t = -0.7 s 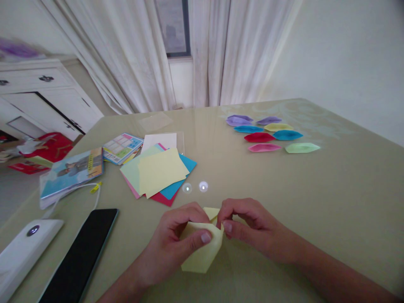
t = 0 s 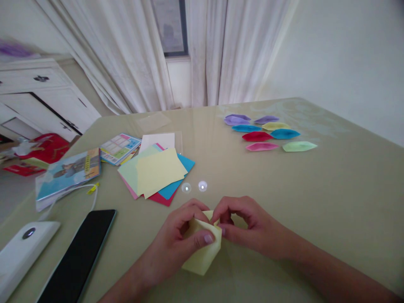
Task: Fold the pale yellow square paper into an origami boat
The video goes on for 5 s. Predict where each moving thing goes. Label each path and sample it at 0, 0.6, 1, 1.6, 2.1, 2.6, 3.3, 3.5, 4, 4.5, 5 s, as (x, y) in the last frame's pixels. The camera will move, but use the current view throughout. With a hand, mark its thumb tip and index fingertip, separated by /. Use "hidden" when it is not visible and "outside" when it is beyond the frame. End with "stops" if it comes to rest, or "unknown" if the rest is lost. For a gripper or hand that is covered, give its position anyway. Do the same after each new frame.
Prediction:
pale yellow folded origami paper: (203, 244) (204, 239) (203, 238) (202, 237) (206, 245) (205, 247) (209, 251) (210, 253) (210, 239) (209, 246) (210, 241)
left hand: (215, 234)/(209, 234) (215, 241)/(208, 220) (207, 224)/(204, 222) (205, 221)/(202, 217) (207, 228)/(210, 219) (208, 221)/(214, 211) (208, 218)/(217, 205) (210, 219)/(219, 206) (206, 212)/(209, 202) (205, 216)/(204, 212) (205, 217)/(204, 217)
right hand: (216, 229)/(213, 227) (215, 232)/(218, 211) (216, 219)/(214, 219) (219, 223)/(222, 220) (218, 217)/(216, 219) (216, 215)/(217, 217) (217, 215)/(216, 218) (217, 215)/(216, 218) (215, 219)/(217, 216) (212, 227)/(217, 229) (216, 229)/(217, 236)

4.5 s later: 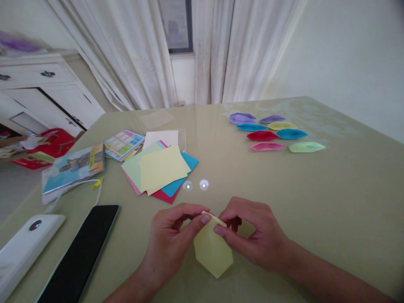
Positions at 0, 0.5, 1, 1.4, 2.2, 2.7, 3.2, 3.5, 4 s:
pale yellow folded origami paper: (213, 246) (214, 241) (216, 253) (215, 249) (215, 252) (214, 216) (209, 194) (210, 187) (210, 193)
left hand: (209, 215)/(208, 211) (209, 216)/(208, 216) (214, 224)/(213, 222) (208, 217)/(212, 218) (203, 205)/(207, 209) (218, 222)/(215, 209) (187, 187)/(185, 184) (196, 193)/(190, 198) (195, 191)/(194, 192)
right hand: (216, 226)/(221, 229) (221, 229)/(221, 236) (220, 231)/(224, 242) (221, 227)/(224, 237) (221, 219)/(229, 234) (227, 193)/(232, 210) (232, 187)/(241, 201) (233, 185)/(238, 200) (223, 191)/(234, 207)

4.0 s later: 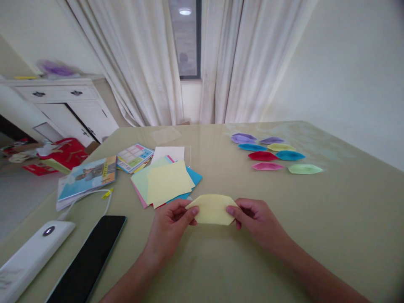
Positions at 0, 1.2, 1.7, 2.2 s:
pale yellow folded origami paper: (213, 209) (215, 218) (213, 217) (217, 234)
right hand: (225, 207)/(235, 225) (225, 227)/(221, 214) (224, 224)/(221, 212) (226, 229)/(223, 214)

